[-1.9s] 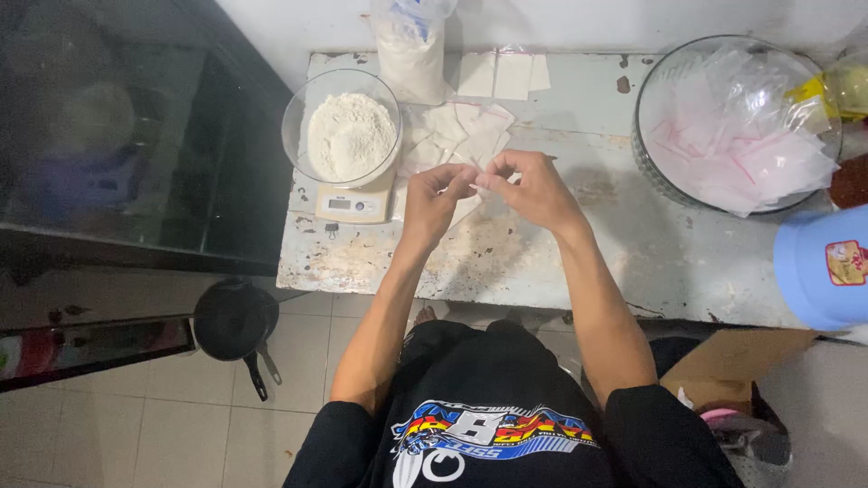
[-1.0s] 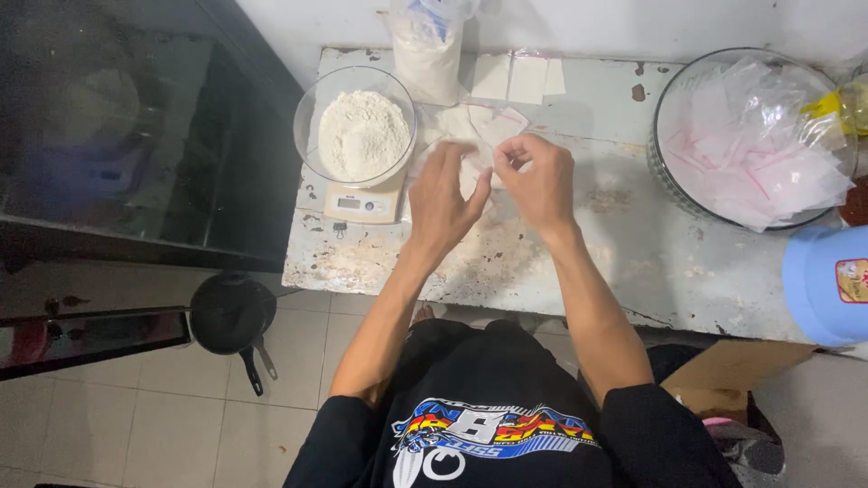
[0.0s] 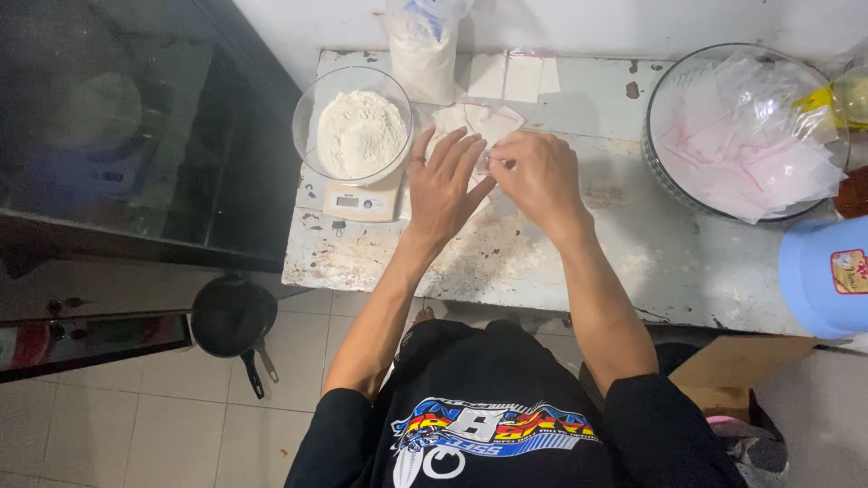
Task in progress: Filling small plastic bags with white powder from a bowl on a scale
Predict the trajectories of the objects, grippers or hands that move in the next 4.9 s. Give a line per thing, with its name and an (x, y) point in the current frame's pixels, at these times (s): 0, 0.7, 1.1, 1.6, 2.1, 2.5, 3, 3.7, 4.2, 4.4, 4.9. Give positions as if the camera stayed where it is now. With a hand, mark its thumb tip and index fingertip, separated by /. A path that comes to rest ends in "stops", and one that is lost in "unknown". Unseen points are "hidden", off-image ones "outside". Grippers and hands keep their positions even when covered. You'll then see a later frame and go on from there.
small clear zip bag: (480, 168) (362, 116) (321, 117) (311, 126) (315, 128) (333, 126) (341, 125) (357, 133) (451, 169) (501, 173) (567, 178)
left hand: (496, 172)/(486, 141) (340, 134)/(374, 117) (263, 117)/(294, 86) (222, 110)/(269, 92) (222, 86)/(299, 89) (270, 117)/(292, 78) (295, 129)/(282, 86) (322, 129)/(322, 108) (433, 149)/(436, 151) (487, 169)/(490, 172) (550, 185)/(546, 190)
right hand: (493, 158)/(491, 167) (364, 101)/(376, 116) (331, 124)/(326, 126) (348, 120)/(343, 115) (342, 127)/(338, 127) (353, 116)/(347, 117) (353, 122)/(347, 125) (370, 120)/(372, 123) (472, 156)/(469, 154) (517, 181)/(513, 182) (572, 198)/(573, 199)

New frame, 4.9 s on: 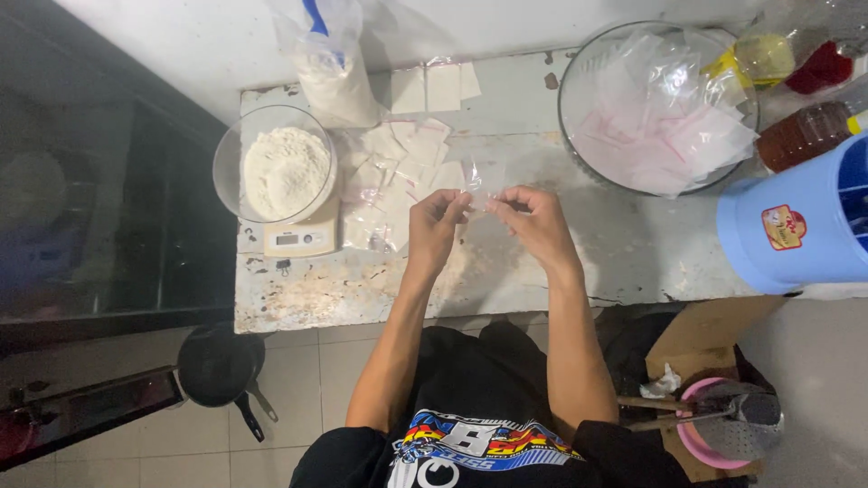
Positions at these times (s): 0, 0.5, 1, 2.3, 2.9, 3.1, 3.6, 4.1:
small clear zip bag: (483, 184) (629, 147) (682, 108) hidden hidden hidden hidden hidden
small clear zip bag: hidden hidden hidden (407, 215) (422, 196) (427, 193) (439, 184) (441, 210)
left hand: (469, 194)/(468, 198) (490, 185)/(492, 185) (408, 219)/(413, 212) (389, 209)/(390, 209) (408, 192)/(411, 189) (417, 185)/(418, 180) (429, 171)/(425, 160) (446, 185)/(446, 187)
right hand: (488, 205)/(491, 205) (623, 157)/(620, 158) (684, 128)/(690, 108) (460, 216)/(457, 202) (441, 194)/(438, 187) (449, 190)/(447, 182) (454, 188)/(452, 187) (442, 202)/(444, 198)

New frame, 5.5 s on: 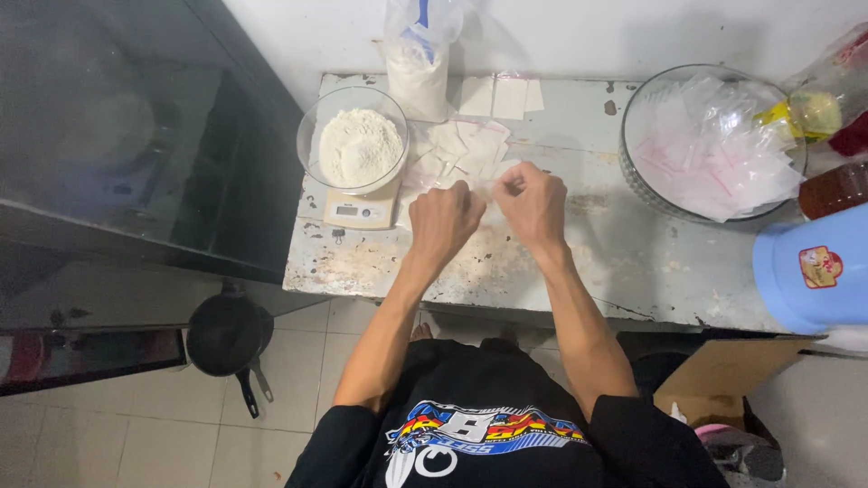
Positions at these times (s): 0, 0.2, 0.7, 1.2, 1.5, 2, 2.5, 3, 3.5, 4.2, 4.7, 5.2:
small clear zip bag: (486, 199) (478, 193) (468, 203) (466, 199) (462, 190) (291, 113) (282, 124) (304, 114) (331, 116) (333, 123) (336, 124) (365, 150)
left hand: (474, 198)/(464, 213) (474, 200)/(469, 201) (490, 216)/(472, 170) (483, 207)/(475, 168) (473, 201)/(468, 165) (282, 139)/(295, 130) (212, 112)/(259, 99) (229, 67)/(299, 81) (260, 87)/(299, 75) (317, 131)/(318, 130) (317, 136)/(319, 136) (353, 148)/(353, 147)
right hand: (498, 185)/(505, 186) (494, 187)/(499, 187) (485, 198)/(486, 193) (480, 194)/(470, 191) (456, 188)/(459, 181) (314, 104)/(317, 110) (323, 127)/(324, 131) (336, 126)/(335, 122) (355, 127)/(347, 125) (349, 128)/(347, 121) (357, 136)/(357, 126) (375, 145)/(380, 139)

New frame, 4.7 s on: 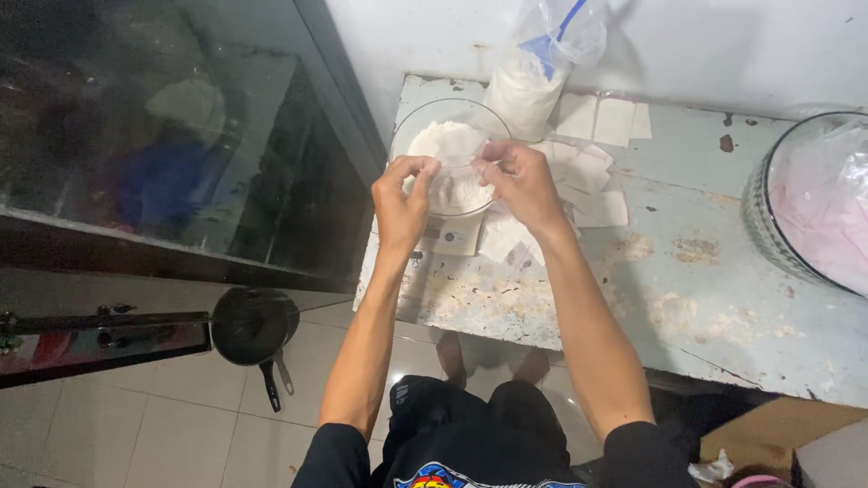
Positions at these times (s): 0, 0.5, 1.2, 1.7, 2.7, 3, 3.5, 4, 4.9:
small clear zip bag: (458, 152) (495, 187) (862, 210) outside hidden hidden hidden hidden hidden
small clear zip bag: hidden hidden hidden hidden (573, 174) (590, 188) (638, 235) (636, 238) (609, 252)
left hand: (436, 164)/(438, 165) (486, 186)/(483, 184) (694, 261)/(679, 245) (625, 250)/(620, 251) (518, 284)/(520, 279) (553, 248)/(538, 229) (623, 238)/(619, 233) (616, 241)/(611, 239) (619, 237)/(617, 233)
right hand: (480, 167)/(478, 155) (508, 183)/(508, 175) outside/(867, 212) outside (582, 166)/(585, 157) (604, 184)/(607, 180) (673, 239)/(664, 227) (665, 239)/(656, 243) (616, 247)/(618, 242)

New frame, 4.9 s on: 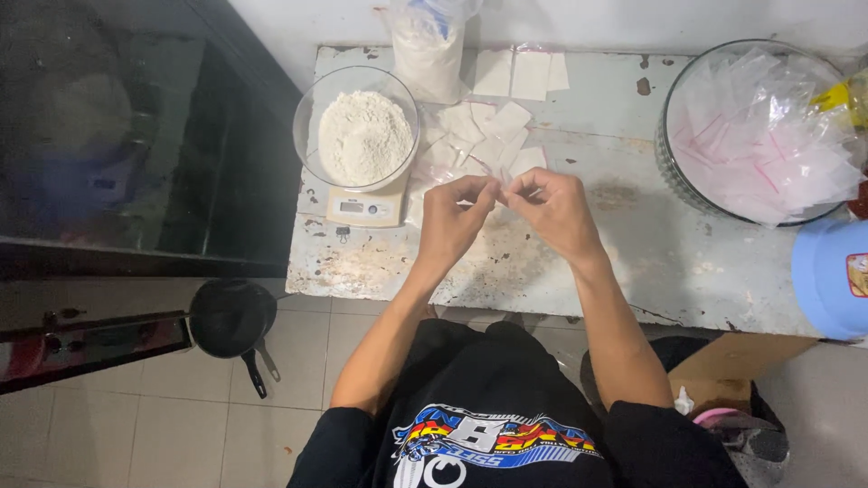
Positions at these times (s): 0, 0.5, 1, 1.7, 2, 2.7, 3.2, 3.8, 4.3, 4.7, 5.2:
small clear zip bag: (496, 203) (505, 199) (504, 197) (492, 194) (468, 196) (378, 192) (347, 145) (297, 130) (305, 114) (322, 116) (323, 128)
left hand: (498, 187)/(501, 184) (496, 185)/(496, 182) (494, 190)/(492, 204) (500, 196)/(494, 159) (481, 202)/(475, 165) (393, 194)/(384, 167) (347, 158)/(325, 125) (244, 129)/(272, 97) (210, 82)/(303, 84) (215, 82)/(288, 54) (294, 151)/(287, 111)
right hand: (504, 198)/(507, 193) (508, 181)/(514, 177) (513, 178)/(514, 177) (506, 183)/(516, 176) (484, 192)/(470, 186) (380, 193)/(378, 180) (370, 152)/(364, 142) (323, 138)/(308, 130) (337, 117)/(330, 115) (340, 123)/(340, 126) (329, 120)/(328, 122)

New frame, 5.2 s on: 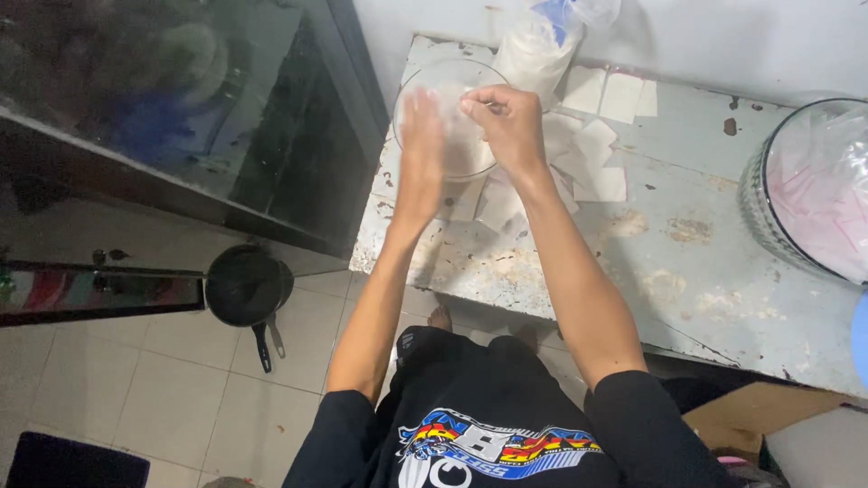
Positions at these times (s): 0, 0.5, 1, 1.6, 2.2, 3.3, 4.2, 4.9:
small clear zip bag: (454, 111) (464, 110) (531, 132) (700, 221) outside hidden hidden hidden
small clear zip bag: hidden hidden hidden hidden hidden (598, 136) (654, 203) (619, 223)
left hand: (437, 128)/(429, 89) (461, 128)/(444, 94) (516, 130)/(520, 125) (689, 225)/(684, 231) (669, 216)/(661, 207) (544, 207)/(543, 198) (629, 214)/(646, 212) (629, 211)/(629, 206)
right hand: (463, 104)/(461, 106) (482, 105)/(478, 107) (550, 127)/(548, 125) (712, 237)/(709, 237) outside (594, 151)/(596, 156) (680, 199)/(670, 204) (616, 215)/(622, 214)

